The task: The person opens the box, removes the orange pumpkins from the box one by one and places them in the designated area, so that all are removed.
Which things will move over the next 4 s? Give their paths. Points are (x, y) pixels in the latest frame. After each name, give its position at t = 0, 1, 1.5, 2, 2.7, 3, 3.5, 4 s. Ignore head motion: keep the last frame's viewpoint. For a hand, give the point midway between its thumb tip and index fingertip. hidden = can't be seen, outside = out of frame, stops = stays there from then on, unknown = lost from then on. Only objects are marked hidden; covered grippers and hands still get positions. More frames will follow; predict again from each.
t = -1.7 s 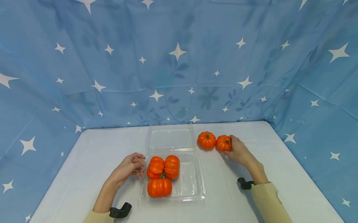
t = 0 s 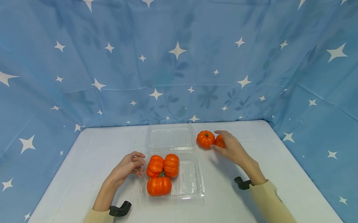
right hand: (218, 140) (201, 147) (194, 151) (186, 155) (180, 162) (179, 164) (174, 163) (178, 166)

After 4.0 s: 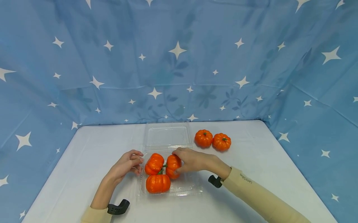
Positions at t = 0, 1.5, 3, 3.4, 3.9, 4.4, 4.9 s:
small orange pumpkin: (173, 167) (178, 170) (185, 162) (189, 158) (196, 154) (204, 154) (210, 157)
right hand: (176, 164) (181, 171) (189, 162) (193, 157) (201, 153) (209, 154) (216, 157)

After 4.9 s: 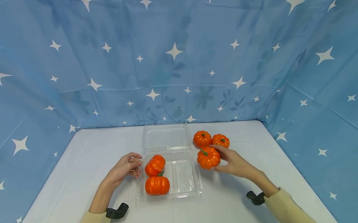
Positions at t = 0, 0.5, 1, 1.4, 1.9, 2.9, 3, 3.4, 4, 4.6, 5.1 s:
small orange pumpkin: (209, 158) (212, 162) (212, 164) (210, 165) (210, 165) (210, 161) stops

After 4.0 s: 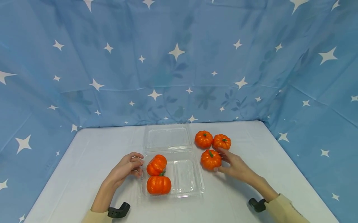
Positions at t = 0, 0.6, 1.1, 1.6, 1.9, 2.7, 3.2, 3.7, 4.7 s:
right hand: (219, 159) (218, 155) (211, 155) (203, 157) (198, 159) (184, 168) (174, 172) (168, 177) (161, 182)

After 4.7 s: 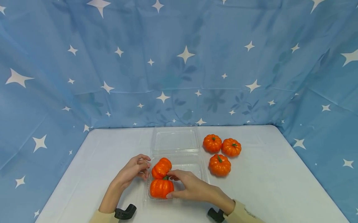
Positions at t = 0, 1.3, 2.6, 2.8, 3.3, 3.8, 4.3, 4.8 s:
small orange pumpkin: (162, 189) (162, 189) (164, 189) (166, 188) (169, 186) (173, 184) (174, 184) (176, 182)
right hand: (168, 186) (168, 189) (171, 189) (172, 188) (175, 187) (178, 185) (180, 184) (181, 183)

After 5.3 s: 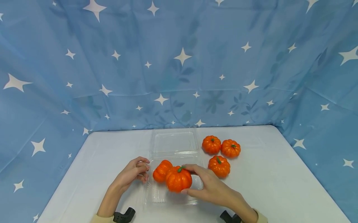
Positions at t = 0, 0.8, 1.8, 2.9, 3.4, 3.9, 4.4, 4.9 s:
small orange pumpkin: (179, 179) (190, 165) (209, 149) (227, 141) (231, 140) (234, 143) (241, 141) (248, 141)
right hand: (185, 180) (197, 167) (217, 153) (234, 144) (239, 143) (242, 144) (248, 143) (254, 143)

